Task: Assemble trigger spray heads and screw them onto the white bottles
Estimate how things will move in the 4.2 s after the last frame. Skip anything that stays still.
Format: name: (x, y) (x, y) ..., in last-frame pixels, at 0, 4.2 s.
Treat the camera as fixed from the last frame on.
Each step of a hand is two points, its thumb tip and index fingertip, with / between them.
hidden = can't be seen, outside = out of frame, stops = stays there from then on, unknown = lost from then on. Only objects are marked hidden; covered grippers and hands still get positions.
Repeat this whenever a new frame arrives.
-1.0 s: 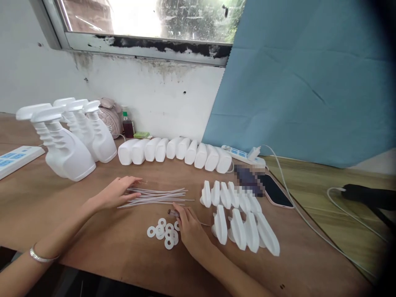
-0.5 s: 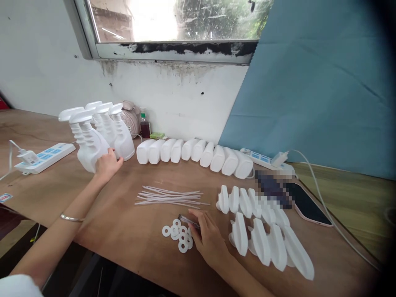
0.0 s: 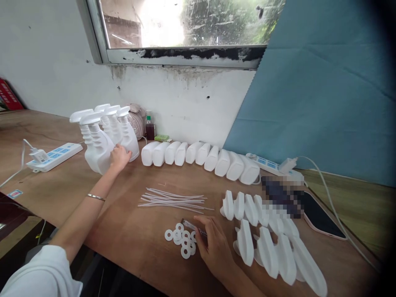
white plastic bottle: (129, 139) (180, 172)
white trigger spray head: (124, 111) outside
left hand: (130, 152)/(120, 147) (165, 170)/(158, 165)
right hand: (200, 229)/(194, 220) outside/(311, 287)

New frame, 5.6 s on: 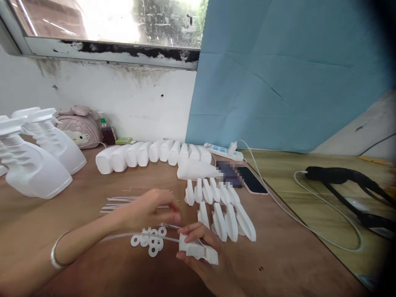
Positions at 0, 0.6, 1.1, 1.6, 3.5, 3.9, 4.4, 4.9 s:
clear-handled screwdriver: (171, 226) (171, 226) (171, 226) (171, 226) (168, 257) (171, 251) (169, 245) (179, 237)
white trigger spray head: (198, 250) (166, 256) (174, 263) (177, 233) (146, 218) (147, 221) (146, 220) (144, 220)
thin white dip tube: (139, 235) (101, 237) (111, 240) (137, 209) hidden hidden hidden hidden
left hand: (179, 215)/(178, 216) (144, 254)/(156, 261) (142, 265)/(152, 266) (167, 197)/(168, 199) (153, 219)/(152, 214) (154, 224)/(153, 219) (153, 223)/(150, 219) (150, 219)/(148, 218)
right hand: (180, 255)/(187, 246) (147, 267)/(153, 256) (179, 278)/(170, 288) (172, 239)/(172, 228) (158, 258)/(159, 264) (160, 251)/(150, 247) (154, 243)/(144, 247) (159, 232)/(154, 237)

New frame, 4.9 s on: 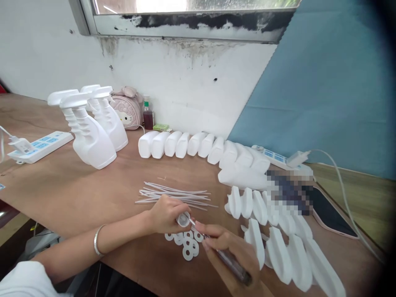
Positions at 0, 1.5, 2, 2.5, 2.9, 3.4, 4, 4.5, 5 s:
clear-handled screwdriver: (220, 252) (226, 232) (230, 249) (192, 294) outside (174, 296) outside outside (187, 296)
white trigger spray head: (184, 219) (186, 235) (196, 221) (262, 236) (299, 264) (304, 283) (295, 279) (300, 263) outside
left hand: (193, 222)/(189, 219) (194, 237)/(183, 232) (194, 216)/(193, 215) (238, 243)/(234, 237) (262, 267)/(265, 263) (257, 287)/(263, 284) (251, 253)/(244, 247) (261, 249)/(252, 242) (258, 236)/(279, 234)
right hand: (209, 245)/(208, 253) (213, 224)/(218, 233) (214, 237)/(219, 248) outside outside outside outside outside outside

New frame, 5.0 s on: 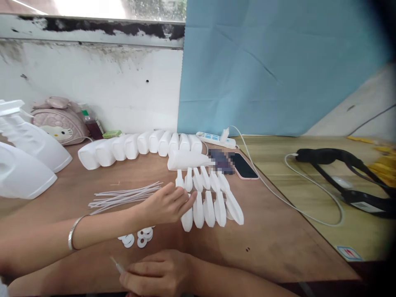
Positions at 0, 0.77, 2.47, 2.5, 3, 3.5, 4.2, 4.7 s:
clear-handled screwdriver: (124, 273) (145, 236) (143, 239) stops
white trigger spray head: (187, 217) (167, 216) stops
white plastic bottle: (22, 172) (19, 168) (69, 274) (70, 273) (66, 242) (117, 173) (128, 174) (142, 163)
white trigger spray head: hidden outside (104, 238) (104, 239) (214, 207) (215, 214) (217, 223) (200, 234)
thin white dip tube: hidden hidden hidden hidden (156, 200) (152, 217) (146, 243) (129, 260)
left hand: (181, 201)/(194, 194) (25, 179)/(1, 184) (72, 236)/(86, 238) (73, 237)/(87, 239) (38, 222)/(72, 209) (100, 182)/(104, 174) (114, 183)/(114, 166) (128, 172)/(131, 160)
right hand: outside (147, 233)/(138, 231) (140, 250)/(142, 224) (141, 252)/(142, 226) (204, 210)/(210, 196) unknown

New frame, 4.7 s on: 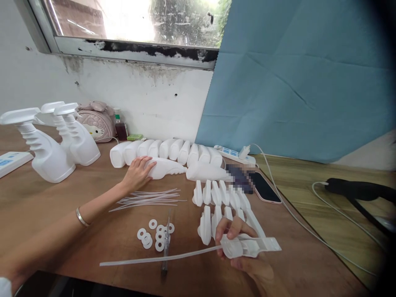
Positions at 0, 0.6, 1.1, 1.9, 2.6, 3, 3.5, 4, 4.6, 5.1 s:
clear-handled screwdriver: (166, 244) (166, 244) (166, 244) (166, 244) (163, 242) (177, 239) (168, 225) (178, 209) (178, 209) (183, 225)
white trigger spray head: (249, 246) (223, 237) (193, 252) (185, 242) (155, 200) (155, 199) (156, 205) (157, 214) stops
thin white dip tube: (161, 259) (149, 223) (148, 245) (140, 200) hidden hidden hidden hidden hidden hidden
left hand: (152, 175)/(155, 164) (163, 177)/(166, 168) (168, 251)/(171, 258) (169, 196)/(170, 196) (160, 206)/(164, 200) (158, 203)/(161, 197) (158, 210)/(161, 205) (157, 220)/(159, 215) (158, 224)/(161, 215) (155, 219)/(162, 213)
right hand: (237, 267)/(232, 239) (205, 247)/(206, 227) (174, 265)/(176, 242) (176, 249)/(175, 231) (170, 248)/(161, 243) (176, 252)/(168, 256) (170, 228)/(165, 231) (175, 211)/(178, 207) (181, 208)/(184, 206) (186, 226)/(190, 224)

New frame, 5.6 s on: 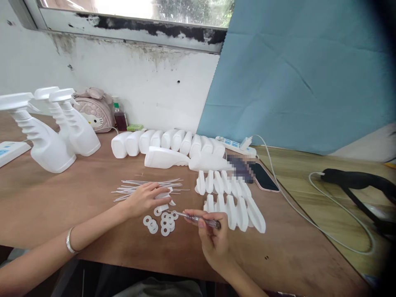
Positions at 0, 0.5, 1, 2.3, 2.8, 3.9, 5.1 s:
clear-handled screwdriver: (196, 219) (196, 220) (195, 227) (189, 250) (205, 258) (202, 244) (176, 230)
white trigger spray head: (162, 203) (163, 203) (165, 206) (186, 202) (210, 213) (201, 211) (201, 211)
white bottle with spray head: (45, 141) (45, 141) (45, 141) (45, 141) (45, 141) (45, 141) (36, 146)
left hand: (161, 199)/(170, 199) (167, 206)/(174, 200) (163, 215)/(171, 211) (185, 201)/(193, 200) (204, 214)/(206, 212) (175, 199)/(186, 179) (58, 161)/(40, 164)
right hand: (202, 221)/(205, 221) (199, 229)/(205, 227) (195, 231)/(198, 234) (191, 254)/(184, 253) (210, 268)/(205, 271) (210, 274)/(202, 284) (180, 254)/(170, 251)

